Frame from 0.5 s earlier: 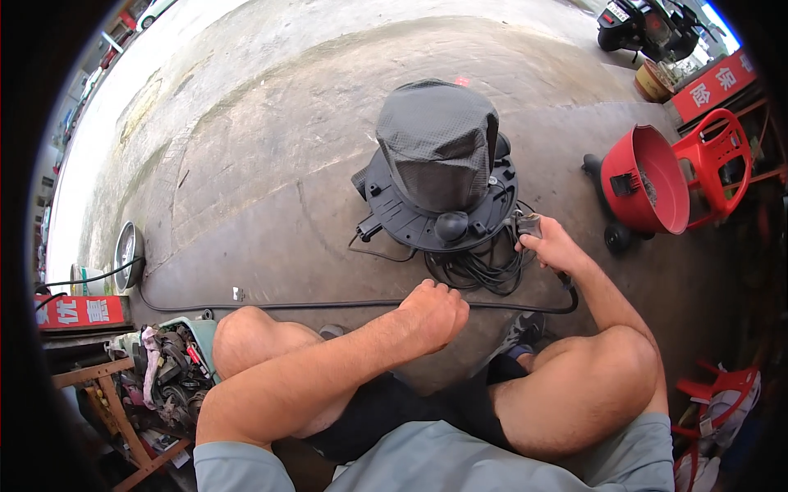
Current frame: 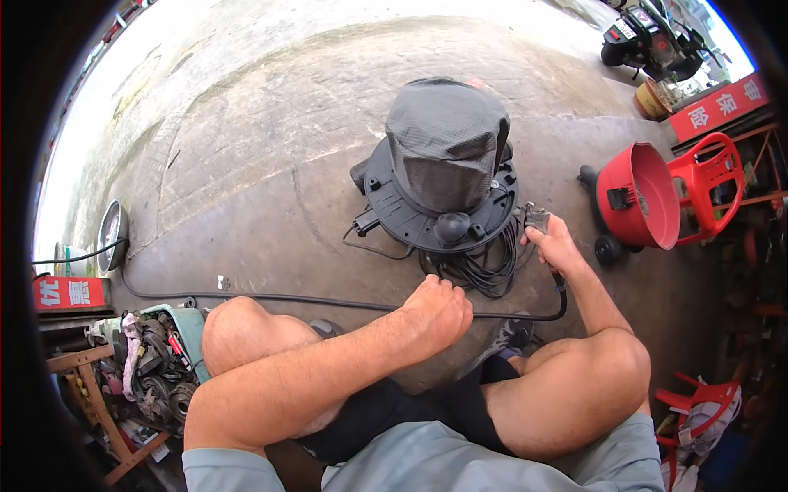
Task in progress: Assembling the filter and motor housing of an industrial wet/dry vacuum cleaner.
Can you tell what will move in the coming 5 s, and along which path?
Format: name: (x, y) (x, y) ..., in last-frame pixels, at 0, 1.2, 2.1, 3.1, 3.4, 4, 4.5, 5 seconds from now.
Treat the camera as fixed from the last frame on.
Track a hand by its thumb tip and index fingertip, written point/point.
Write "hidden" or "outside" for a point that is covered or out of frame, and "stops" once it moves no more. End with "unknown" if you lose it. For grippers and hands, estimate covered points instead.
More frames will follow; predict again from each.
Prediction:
metal air blow gun with black hose: (536, 220) (498, 208) (584, 197) (559, 165) (534, 105) (525, 104) (533, 148) (534, 152)
black vacuum motor housing with grey cloth filter: (443, 175) (443, 175) (450, 174) (421, 180) (429, 180) (439, 179) hidden hidden
left hand: (440, 327)/(449, 308) (440, 320)/(446, 304) (451, 193)/(466, 163) (455, 106)/(446, 87) (462, 114)/(451, 92) (467, 116)/(456, 92) unknown
right hand: (529, 230)/(526, 226) (496, 224)/(489, 210) (577, 203)/(573, 201) (557, 172)/(548, 165) (536, 116)/(533, 108) (526, 118)/(521, 114) (531, 161)/(524, 150) (532, 165)/(523, 153)

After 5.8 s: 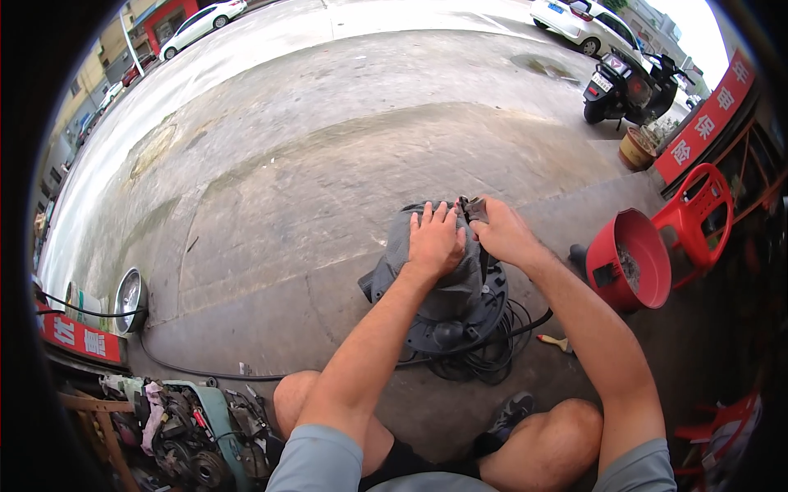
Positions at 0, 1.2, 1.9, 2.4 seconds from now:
metal air blow gun with black hose: (474, 210) (532, 264) (507, 301) (521, 319)
left hand: (460, 230)/(449, 208) (430, 220)/(422, 205) (448, 233)/(440, 213) (459, 234)/(457, 216)
right hand: (475, 225)/(474, 209) (530, 282)/(525, 272) (499, 326)/(492, 316) (515, 332)/(512, 325)

